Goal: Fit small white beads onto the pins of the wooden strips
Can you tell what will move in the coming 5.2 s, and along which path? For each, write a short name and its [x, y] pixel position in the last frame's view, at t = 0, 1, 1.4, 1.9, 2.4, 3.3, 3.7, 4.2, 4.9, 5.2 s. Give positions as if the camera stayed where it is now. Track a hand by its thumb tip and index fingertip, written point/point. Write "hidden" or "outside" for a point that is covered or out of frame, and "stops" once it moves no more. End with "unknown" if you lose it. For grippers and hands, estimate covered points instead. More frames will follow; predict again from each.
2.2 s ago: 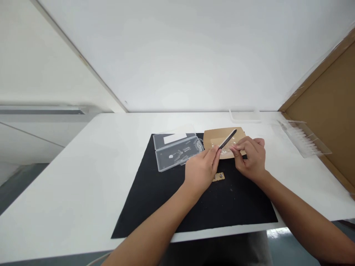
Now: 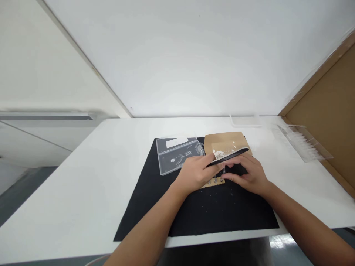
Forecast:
black nail file: [227, 157] [227, 157] [226, 155] [218, 145] [219, 146] [218, 145] [217, 144] [219, 144] [224, 146] [223, 145]
small clear nail tip: [223, 171] [223, 171] [225, 170] [223, 179] [222, 180] [224, 181] [226, 176] [231, 158] [237, 152] [238, 151]
left hand: [221, 166]/[221, 165] [223, 165]/[219, 166] [221, 163]/[217, 166] [216, 157]/[214, 158] [217, 158]/[215, 159] [217, 159]/[214, 160] [217, 158]/[215, 159] [217, 158]/[217, 156] [217, 159]/[224, 147] [216, 159]/[223, 146]
right hand: [223, 175]/[226, 165] [224, 173]/[227, 172] [224, 173]/[228, 171] [223, 184]/[225, 177] [223, 184]/[224, 178] [226, 183]/[224, 181] [228, 180]/[225, 174] [235, 160]/[233, 160] [239, 153]/[241, 153] [240, 153]/[242, 152]

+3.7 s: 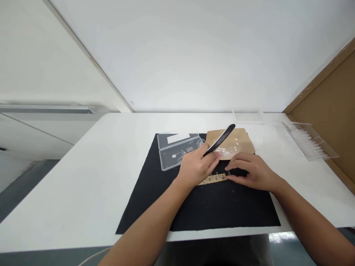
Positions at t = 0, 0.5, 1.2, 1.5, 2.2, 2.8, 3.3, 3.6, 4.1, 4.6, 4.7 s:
black nail file: [220, 140] [221, 140] [227, 142] [225, 142] [214, 141] [207, 138] [218, 145] [219, 147] [220, 148] [219, 151] [219, 151]
brown paper tray with white bits: [230, 143] [230, 143] [230, 143] [230, 143] [230, 143] [230, 143] [230, 143] [230, 143] [230, 145] [234, 149] [232, 147]
small clear nail tip: [228, 173] [234, 155] [240, 148] [241, 148] [228, 164] [226, 168] [235, 149] [233, 153] [236, 150] stops
left hand: [219, 155]/[216, 155] [219, 155]/[219, 153] [219, 156]/[227, 143] [218, 155]/[226, 142] [211, 149]/[216, 135] [204, 147]/[208, 134] [213, 155]/[220, 146] [215, 156]/[222, 147] [215, 158]/[221, 148] [215, 163]/[220, 151] [215, 162]/[220, 151]
right hand: [230, 176]/[227, 170] [237, 157]/[235, 157] [242, 150]/[243, 150] [243, 150]/[244, 149] [233, 165]/[234, 167] [232, 168]/[232, 170] [239, 151]/[240, 151] [237, 153]/[238, 154] [239, 151]/[240, 152] stops

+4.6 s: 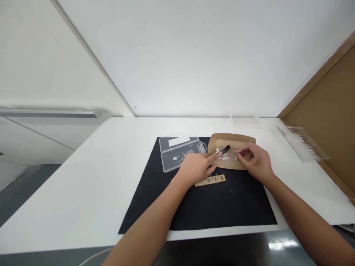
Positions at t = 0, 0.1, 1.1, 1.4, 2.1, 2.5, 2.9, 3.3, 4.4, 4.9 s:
black nail file: [219, 154] [219, 154] [222, 151] [227, 153] stops
left hand: [215, 165]/[219, 154] [214, 164]/[219, 154] [216, 159]/[223, 150] [219, 162]/[228, 154] stops

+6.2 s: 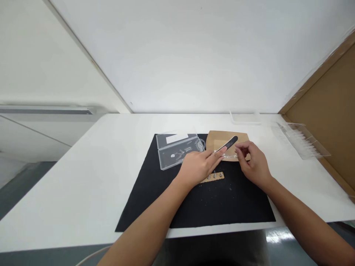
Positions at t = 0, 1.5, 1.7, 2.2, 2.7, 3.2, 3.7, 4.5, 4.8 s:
black nail file: [225, 146] [222, 146] [212, 137] [196, 136] [191, 144] stops
small clear nail tip: [236, 147] [232, 155] [231, 155] [230, 156] [225, 159] [227, 160] [227, 164] stops
left hand: [219, 157]/[224, 148] [215, 156]/[222, 147] [207, 149]/[211, 136] [198, 143]/[196, 136] [224, 160]/[226, 157] [226, 162]/[228, 160] [226, 166]/[227, 164] [230, 167]/[226, 162] [229, 167]/[221, 156]
right hand: [237, 150]/[236, 148] [233, 155]/[236, 156] [232, 156]/[235, 157] [232, 157]/[234, 158] [230, 160]/[232, 160] [230, 162]/[230, 161] [228, 170]/[231, 167] [226, 170]/[227, 161] [225, 171]/[225, 163]

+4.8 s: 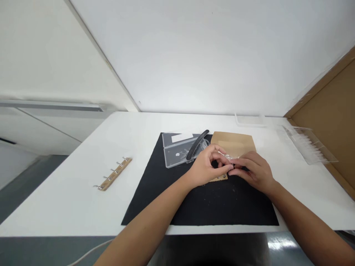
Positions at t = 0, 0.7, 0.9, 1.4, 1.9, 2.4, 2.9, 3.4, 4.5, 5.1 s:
small clear nail tip: [232, 166] [225, 175] stops
left hand: [234, 168]/[225, 156] [221, 157]/[219, 159] stops
right hand: [230, 171]/[229, 164] [225, 181]/[225, 169] [225, 181]/[225, 169] [225, 181]/[225, 170] [225, 181]/[225, 170] [224, 181]/[225, 170] [224, 181]/[225, 170] stops

